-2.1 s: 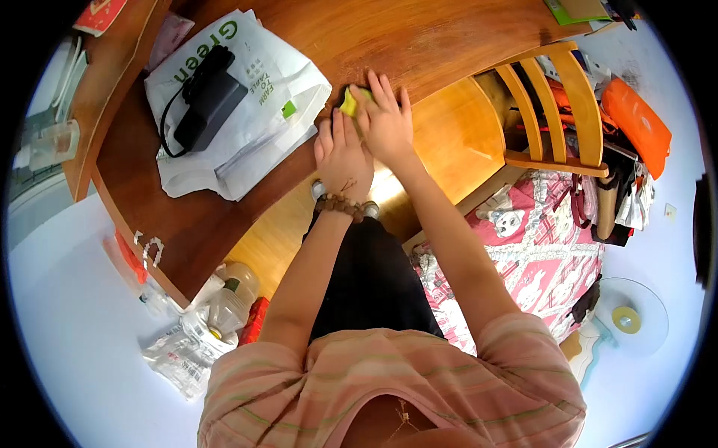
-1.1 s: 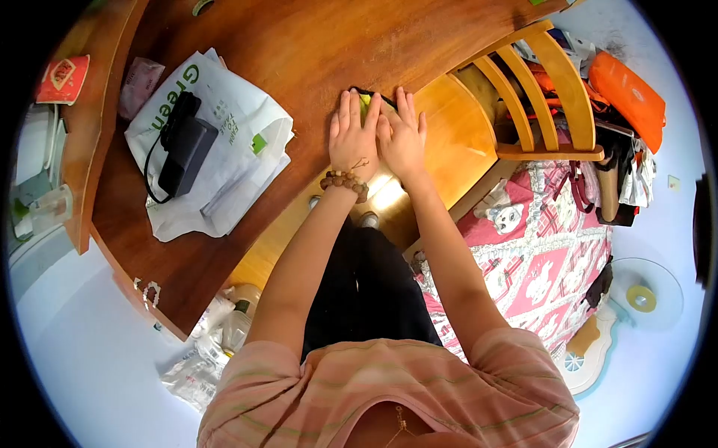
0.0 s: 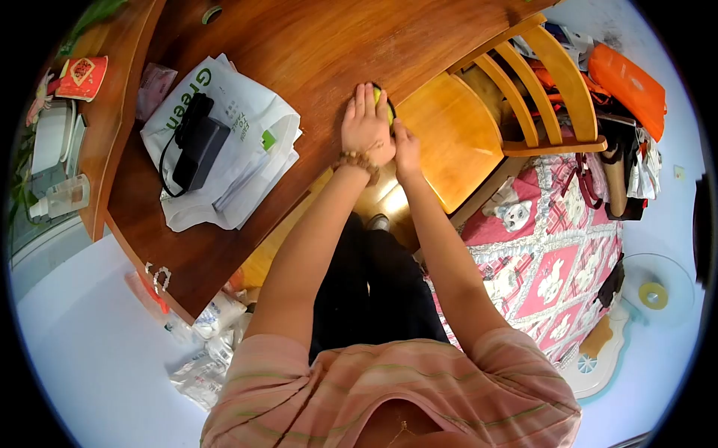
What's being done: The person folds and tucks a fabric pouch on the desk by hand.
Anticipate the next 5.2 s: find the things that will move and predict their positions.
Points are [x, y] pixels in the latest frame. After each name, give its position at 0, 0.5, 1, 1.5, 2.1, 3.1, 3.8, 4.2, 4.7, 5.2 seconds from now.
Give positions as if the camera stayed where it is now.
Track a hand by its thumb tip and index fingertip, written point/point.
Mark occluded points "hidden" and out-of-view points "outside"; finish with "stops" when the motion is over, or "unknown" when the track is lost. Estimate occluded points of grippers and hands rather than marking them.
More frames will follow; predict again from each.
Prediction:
yellow and dark gray cloth: [381, 108] [365, 113] [361, 123] [364, 135] [383, 124] [352, 168] [371, 151] [305, 220] [284, 245] [308, 288]
left hand: [390, 124]/[380, 91] [378, 134]/[361, 97] [370, 141]/[352, 102] [361, 143]/[351, 110] [379, 124]/[379, 100] [336, 167]/[331, 140] [353, 142]/[346, 120] [286, 213]/[271, 194] [268, 239]/[250, 225] [284, 297]/[274, 295]
right hand: [397, 118]/[382, 132] [392, 131]/[379, 135] [392, 143]/[372, 144] [388, 153]/[375, 155] [388, 160]/[385, 158] [366, 189]/[368, 183] [376, 178]/[378, 174] [323, 231]/[324, 224] [308, 258]/[309, 251] [335, 276]/[337, 265]

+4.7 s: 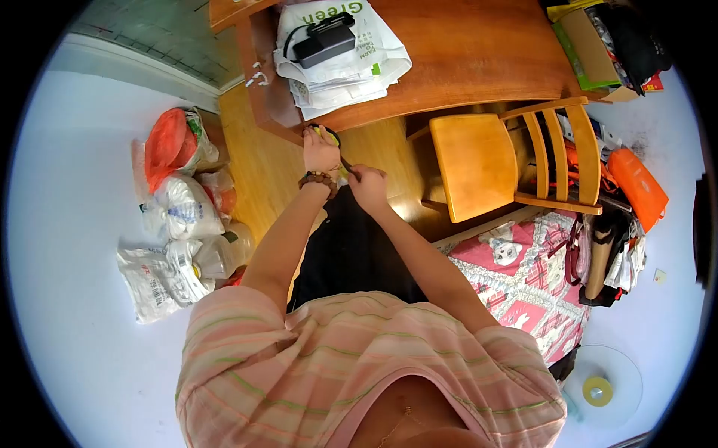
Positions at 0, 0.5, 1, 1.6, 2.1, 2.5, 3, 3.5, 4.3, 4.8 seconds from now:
yellow and dark gray cloth: [335, 152] [347, 186] [230, 128] [269, 130] [268, 119] [271, 126] [257, 144] [245, 124] outside [350, 3]
left hand: [324, 142]/[318, 122] [325, 179]/[313, 178] [211, 106]/[201, 96] [232, 111]/[229, 100] [228, 105]/[227, 94] [233, 72]/[230, 62] [248, 110]/[247, 93] [238, 81]/[229, 69] outside outside
right hand: [349, 173]/[352, 169] [375, 187]/[378, 182] [242, 56]/[262, 29] [257, 58]/[259, 24] [255, 50]/[255, 19] [253, 48]/[250, 14] [260, 95]/[258, 60] [267, 79]/[278, 75] outside outside

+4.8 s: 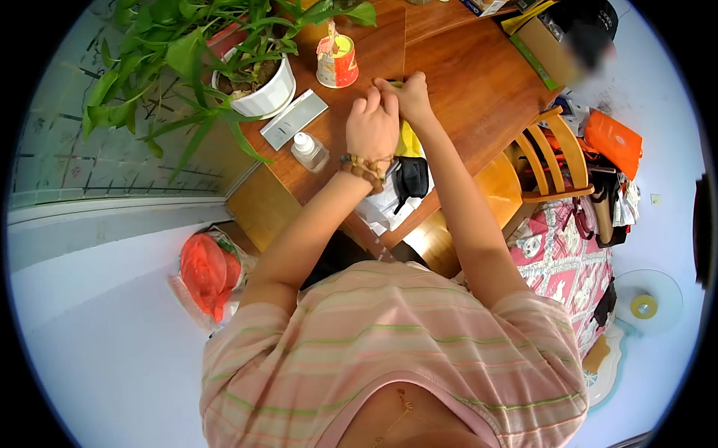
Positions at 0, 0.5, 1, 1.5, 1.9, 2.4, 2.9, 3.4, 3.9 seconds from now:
yellow and dark gray cloth: [408, 143] [404, 144] [408, 144] [408, 144] [407, 143] [407, 158] [406, 155] [410, 150] [411, 150]
left hand: [389, 109]/[386, 97] [382, 102]/[378, 81] [390, 100]/[383, 79] [389, 100]/[387, 80] [388, 94]/[384, 72] [393, 123]/[389, 100] unknown
right hand: [373, 80]/[403, 78] [368, 79]/[400, 76] [375, 77]/[406, 77] [378, 78]/[404, 79] [377, 74]/[403, 72] [382, 98]/[408, 89] [381, 96]/[402, 87] [383, 83]/[410, 71] [392, 84]/[418, 68]

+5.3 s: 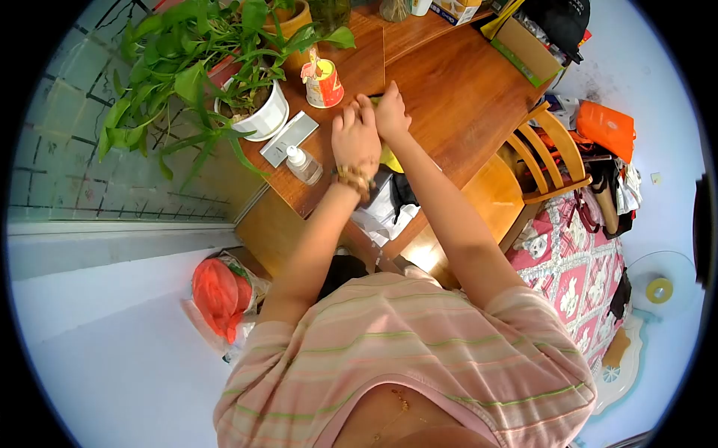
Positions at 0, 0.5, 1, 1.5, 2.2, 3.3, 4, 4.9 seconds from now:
yellow and dark gray cloth: [390, 160] [389, 163] [455, 115] [435, 71] stops
left hand: [370, 120]/[363, 96] [379, 136]/[374, 134] [417, 97]/[417, 90] [405, 85]/[405, 80] stops
right hand: [359, 97]/[391, 82] [380, 121]/[388, 140] [461, 50]/[462, 47] [403, 55]/[396, 43] [404, 50]/[396, 40] [403, 49]/[402, 38] [409, 55]/[407, 42] [400, 56]/[396, 44]

